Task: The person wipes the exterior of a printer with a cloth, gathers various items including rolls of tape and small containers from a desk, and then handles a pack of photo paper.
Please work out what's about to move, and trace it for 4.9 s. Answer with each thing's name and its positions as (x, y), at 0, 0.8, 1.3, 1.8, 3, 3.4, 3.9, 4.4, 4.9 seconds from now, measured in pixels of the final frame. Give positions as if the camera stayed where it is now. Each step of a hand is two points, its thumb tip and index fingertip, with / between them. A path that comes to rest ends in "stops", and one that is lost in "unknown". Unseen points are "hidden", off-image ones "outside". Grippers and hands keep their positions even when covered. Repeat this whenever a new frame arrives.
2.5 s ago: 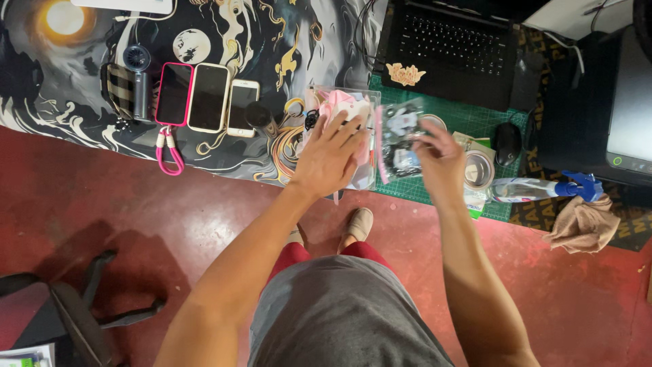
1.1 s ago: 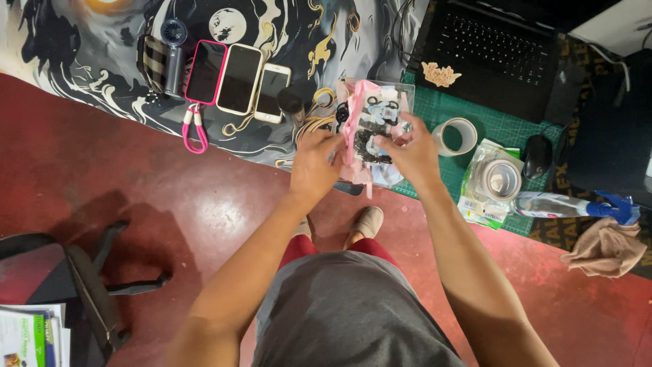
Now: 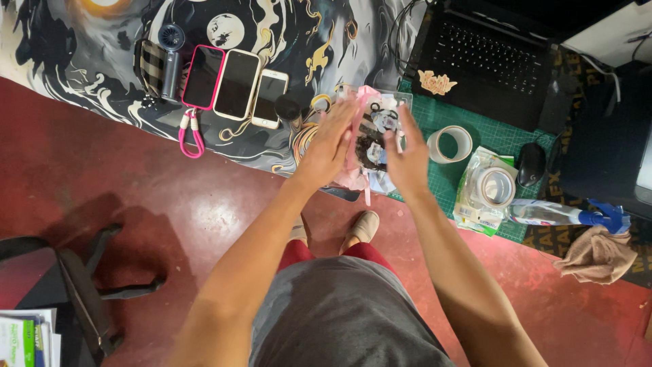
clear zip bag of black clips: (375, 137) (377, 137) (377, 137) (377, 137) (448, 168) (443, 173) (424, 167) (386, 150) (441, 176)
clear container of pink ribbons: (369, 138) (371, 138) (372, 138) (371, 140) (441, 166) (435, 172) (413, 165) (376, 151) (430, 174)
clear box of pens: hidden hidden hidden hidden (367, 143) (347, 140) (322, 78) (300, 66) (343, 137)
left hand: (347, 134)/(354, 104) (335, 129)/(333, 105) (335, 135)/(334, 121) (352, 121)/(350, 101) (341, 157)/(328, 142) (317, 148)/(314, 147) (283, 99)/(282, 89) (258, 77)/(260, 68) (314, 143)/(311, 131)
right hand: (389, 133)/(403, 107) (400, 144)/(410, 126) (405, 142)/(410, 128) (400, 143)/(409, 130) (480, 176)/(470, 172) (474, 185)/(465, 182) (454, 175)/(443, 173) (419, 155)/(410, 152) (469, 183)/(460, 182)

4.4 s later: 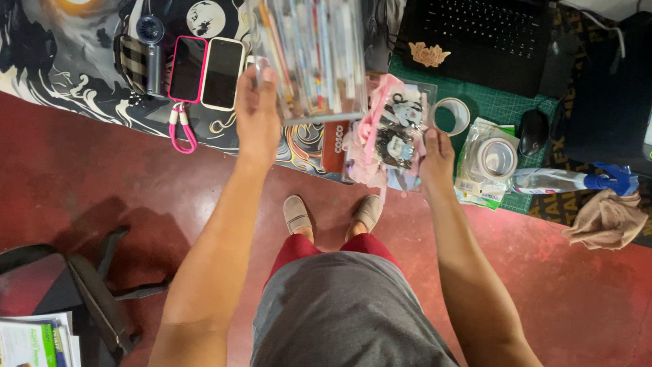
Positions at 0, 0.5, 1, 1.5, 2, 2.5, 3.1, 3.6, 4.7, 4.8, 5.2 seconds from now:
clear zip bag of black clips: (397, 131) (454, 150) (400, 127) (377, 118) (368, 117) (370, 123) (387, 139) (456, 203) outside outside outside
clear container of pink ribbons: (390, 133) (444, 149) (394, 128) (371, 120) (363, 120) (364, 125) (381, 142) (451, 204) outside outside outside
clear box of pens: (308, 53) (353, 122) (351, 123) (334, 119) hidden hidden hidden hidden hidden hidden hidden
left hand: (268, 69)/(266, 60) (325, 131)/(319, 120) (328, 137)/(321, 130) (327, 132)/(330, 125) (318, 134)/(324, 123) (340, 131)/(328, 121) (364, 153)/(344, 143) (434, 211)/(419, 188) outside outside outside
right hand: (431, 131)/(422, 130) (483, 154)/(474, 154) (435, 125)/(425, 124) (409, 114)/(398, 117) (401, 114)/(388, 117) (404, 127)/(381, 129) (423, 139)/(398, 138) (490, 215)/(461, 203) outside outside outside

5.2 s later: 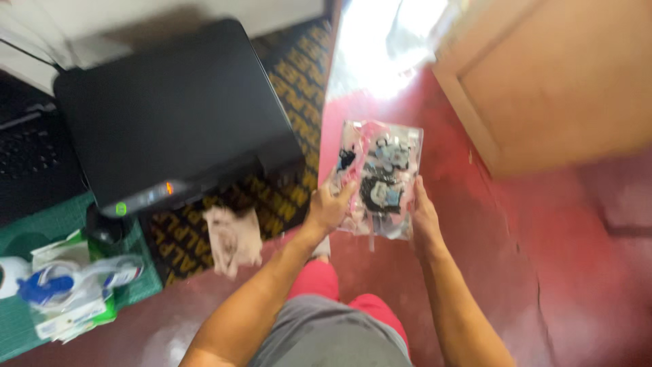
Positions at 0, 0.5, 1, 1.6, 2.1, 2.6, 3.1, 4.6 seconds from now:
clear zip bag of black clips: (386, 176) (348, 91) (316, 72) (320, 60) (304, 54) (298, 49) (299, 51) hidden
clear container of pink ribbons: (378, 179) (343, 95) (315, 77) (314, 66) (298, 60) (293, 56) (293, 58) hidden
left hand: (354, 183)/(338, 166) (326, 104)/(315, 101) (298, 88)/(292, 89) (305, 121)/(301, 125) (300, 120)/(301, 115) (302, 117)/(303, 112) (303, 131)/(300, 127) outside
right hand: (419, 178)/(397, 173) (376, 82)/(350, 94) (343, 58)/(326, 75) (342, 42)/(325, 54) (329, 38)/(317, 49) (323, 33)/(313, 41) (343, 47)/(330, 58) (175, 332)/(167, 342)

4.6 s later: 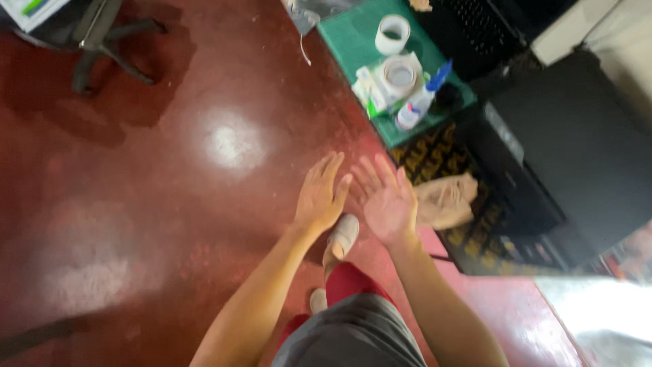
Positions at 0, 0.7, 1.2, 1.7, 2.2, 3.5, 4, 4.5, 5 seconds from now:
green and white plastic packets: (387, 87) (387, 87) (376, 59) (369, 68) (344, 59) (413, 190) (471, 253) (533, 235) (612, 188)
stack of thin tape rolls: (400, 75) (400, 75) (382, 49) (373, 60) (346, 47) (419, 183) (480, 252) (544, 235) (626, 184)
left hand: (349, 182)/(343, 156) (364, 44)/(356, 32) (380, 36)/(360, 26) (366, 48)/(361, 42) (343, 32)/(353, 32) (422, 170)/(431, 159) (485, 220)/(495, 225) (552, 204)/(551, 209) (625, 157)/(609, 152)
right hand: (404, 172)/(376, 158) (379, 80)/(367, 80) (364, 79)/(369, 87) (359, 82)/(363, 88) (371, 41)/(365, 49) (458, 202)/(454, 189) (515, 279)/(522, 272) (590, 256)/(582, 244) outside/(651, 184)

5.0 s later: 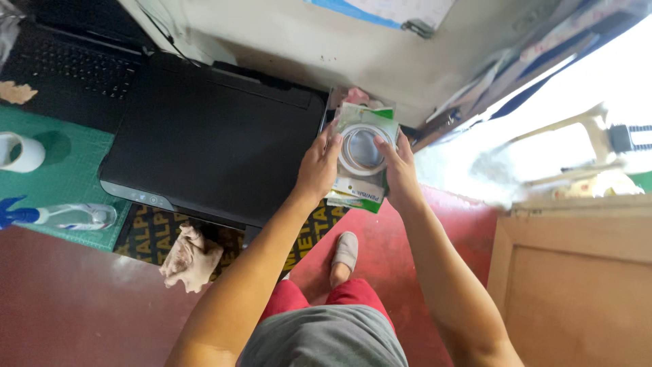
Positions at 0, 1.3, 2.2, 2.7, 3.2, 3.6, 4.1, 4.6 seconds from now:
green and white plastic packets: (362, 157) (310, 97) stops
stack of thin tape rolls: (364, 149) (313, 75) stops
wide white tape roll: (17, 153) (17, 153) (17, 153) (17, 153) (17, 153) (17, 153) (6, 140) outside
left hand: (338, 135)/(334, 125) (338, 175)/(334, 162) (221, 308)/(224, 307) (117, 352)/(117, 339) (32, 215)/(24, 205) (51, 162)/(33, 136) (9, 154)/(3, 148) outside
right hand: (381, 139)/(384, 121) (397, 125)/(388, 120) (243, 260)/(241, 259) (124, 293)/(119, 286) (55, 188)/(55, 176) (43, 160)/(52, 144) (36, 162)/(41, 143) outside

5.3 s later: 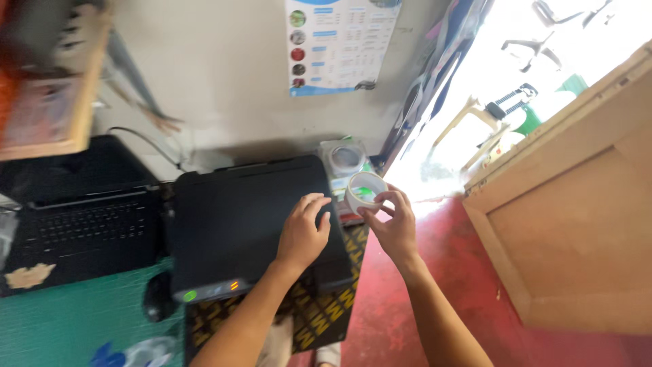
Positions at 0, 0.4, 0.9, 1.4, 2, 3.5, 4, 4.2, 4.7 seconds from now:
stack of thin tape rolls: (346, 158) (346, 158) (363, 153) (345, 128) (359, 132) (316, 159) hidden hidden hidden
wide white tape roll: (367, 193) (396, 166) (402, 170) (385, 155) (365, 150) (319, 172) hidden hidden hidden
left hand: (327, 214)/(327, 199) (349, 188)/(351, 176) (356, 172)/(355, 170) (345, 145)/(345, 140) (355, 152)/(356, 148) outside outside outside outside
right hand: (362, 210)/(377, 198) (390, 183)/(404, 175) (398, 190)/(411, 183) (376, 174)/(390, 161) (360, 170)/(386, 136) (273, 311)/(263, 322) outside outside outside

